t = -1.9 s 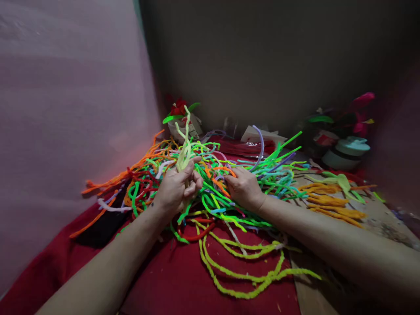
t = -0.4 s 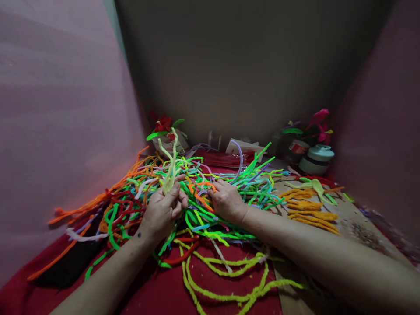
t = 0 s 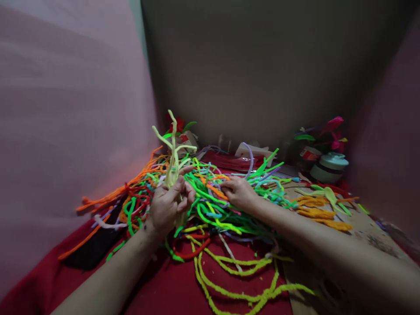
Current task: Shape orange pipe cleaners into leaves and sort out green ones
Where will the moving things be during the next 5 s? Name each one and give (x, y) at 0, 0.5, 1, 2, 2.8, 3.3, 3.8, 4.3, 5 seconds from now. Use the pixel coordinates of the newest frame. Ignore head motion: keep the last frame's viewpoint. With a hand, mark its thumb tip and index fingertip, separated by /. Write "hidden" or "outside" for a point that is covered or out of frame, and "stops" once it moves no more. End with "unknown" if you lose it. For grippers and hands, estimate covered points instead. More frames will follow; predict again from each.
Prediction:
pale yellow-green pipe cleaner bunch: (173, 176) (143, 173) (148, 172) (172, 178) (170, 178) (168, 178) (165, 176) (159, 177) (146, 165)
tangle of green and multicolored pipe cleaners: (215, 194) (211, 187) (217, 179) (213, 181) (215, 178) stops
left hand: (186, 178)/(194, 169) (149, 163)/(163, 159) (160, 166)/(172, 162) (183, 176)/(191, 175) (180, 177)/(188, 175) (176, 176)/(184, 174) (174, 173)/(182, 172) (168, 168)/(179, 167) (156, 169)/(163, 161)
right hand: (223, 187)/(221, 193) (230, 193)/(223, 191) (232, 163)/(227, 160) (223, 187)/(220, 164) (234, 165)/(231, 163) (234, 168)/(232, 167) (235, 167)/(234, 166) (236, 167)/(233, 166) (231, 164)/(231, 161)

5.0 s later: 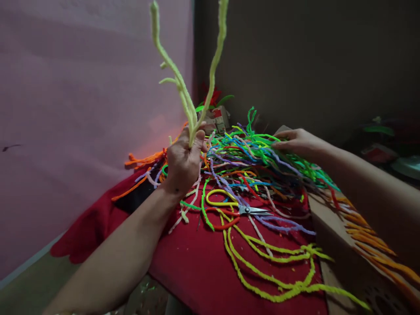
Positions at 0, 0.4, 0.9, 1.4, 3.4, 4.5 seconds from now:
pale yellow-green pipe cleaner bunch: (192, 127) (194, 131) (199, 133) (202, 135) (208, 142) (256, 178)
tangle of green and multicolored pipe cleaners: (248, 157) (242, 158) (242, 156) (242, 156) hidden (235, 156)
left hand: (203, 133)/(209, 126) (203, 133)/(208, 131) (207, 138)/(210, 135) (209, 140)/(212, 139) (215, 146)/(216, 143) (243, 189)/(249, 165)
right hand: (272, 146)/(270, 144) (263, 167)/(258, 165) (282, 157)/(262, 149) (277, 152)/(267, 144) unknown

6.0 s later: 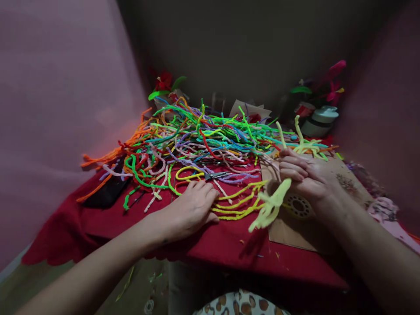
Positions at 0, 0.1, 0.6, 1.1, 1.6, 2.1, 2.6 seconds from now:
pale yellow-green pipe cleaner bunch: (286, 179) (281, 186) (264, 192) (262, 190) (264, 188) stops
bright yellow pipe cleaner bunch: (236, 203) (236, 206) (229, 156) (246, 173) (245, 174) (228, 167) (214, 160)
left hand: (220, 219)/(216, 205) (217, 209)/(212, 209) (221, 162)/(216, 171) (239, 189)/(236, 193) (222, 188)/(220, 193) (208, 177)/(201, 187) (187, 164)/(182, 178)
right hand: (283, 156)/(294, 154) (280, 159)/(286, 156) (265, 168)/(268, 169) (258, 174)/(256, 169) (260, 173)/(261, 171) (262, 173)/(262, 171) (264, 173)/(264, 166)

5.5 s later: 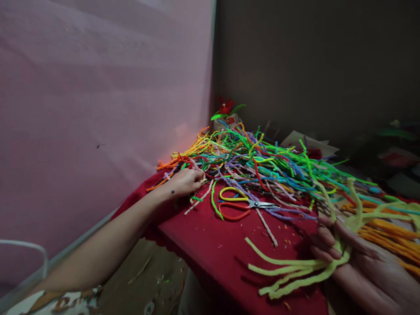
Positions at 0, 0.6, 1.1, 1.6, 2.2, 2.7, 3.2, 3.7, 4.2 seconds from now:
pale yellow-green pipe cleaner bunch: (338, 258) (338, 257) (327, 253) (336, 256) (289, 228) (282, 222) (283, 226) (281, 228) (289, 234)
left hand: (202, 182)/(198, 188) (207, 190)/(203, 193) (249, 201)/(246, 203) (358, 260)/(346, 277) (274, 231)/(263, 237) (276, 228)/(259, 231) (280, 231)/(262, 237) (281, 233)/(267, 239) (291, 241)/(277, 248)
right hand: (335, 227)/(331, 219) (336, 225)/(325, 220) (330, 224)/(321, 219) (351, 221)/(345, 224) (344, 213)/(356, 217) (336, 225)/(337, 218) (315, 236)/(308, 229) (311, 232)/(305, 231) (321, 226)/(307, 231)

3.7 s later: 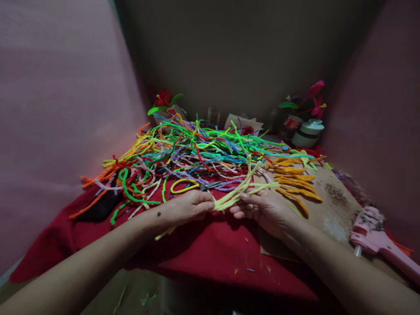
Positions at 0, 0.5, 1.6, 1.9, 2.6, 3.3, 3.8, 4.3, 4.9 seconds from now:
pale yellow-green pipe cleaner bunch: (226, 201) (232, 203) (230, 207) (231, 203) (217, 205) stops
left hand: (219, 206)/(212, 215) (227, 209)/(221, 219) (198, 219)/(196, 225) (193, 216)/(193, 219) (204, 204)/(201, 206) (190, 152)/(194, 153) (184, 143)/(182, 149) (181, 142)/(174, 143) (181, 146)/(180, 141)
right hand: (239, 196)/(237, 197) (242, 189)/(235, 196) (259, 180)/(261, 176) (263, 176)/(262, 172) (224, 201)/(219, 203) (235, 145)/(227, 134) (228, 129)/(222, 126) (230, 133)/(226, 129) (231, 143)/(227, 138)

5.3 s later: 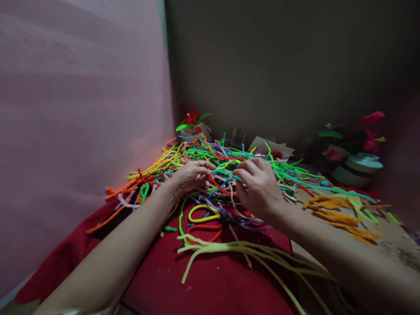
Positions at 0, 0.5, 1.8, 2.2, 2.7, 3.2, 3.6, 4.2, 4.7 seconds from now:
tangle of green and multicolored pipe cleaners: (223, 171) (225, 172) (228, 175) (226, 175) (228, 176) (229, 176) (226, 179) (220, 176) (219, 177)
left hand: (213, 175)/(215, 168) (211, 174)/(225, 165) (225, 177)/(229, 169) (223, 178)/(222, 176) (223, 182)/(224, 182) (223, 175)/(227, 169) (223, 178)/(225, 176) (243, 169)/(251, 163) (238, 181)/(239, 184)
right hand: (238, 177)/(232, 174) (234, 191)/(226, 192) (237, 181)/(230, 180) (238, 186)/(231, 182) (249, 178)/(247, 168) (245, 191)/(236, 185) (258, 165)/(250, 162) (246, 168)/(247, 165) (245, 165)/(245, 170)

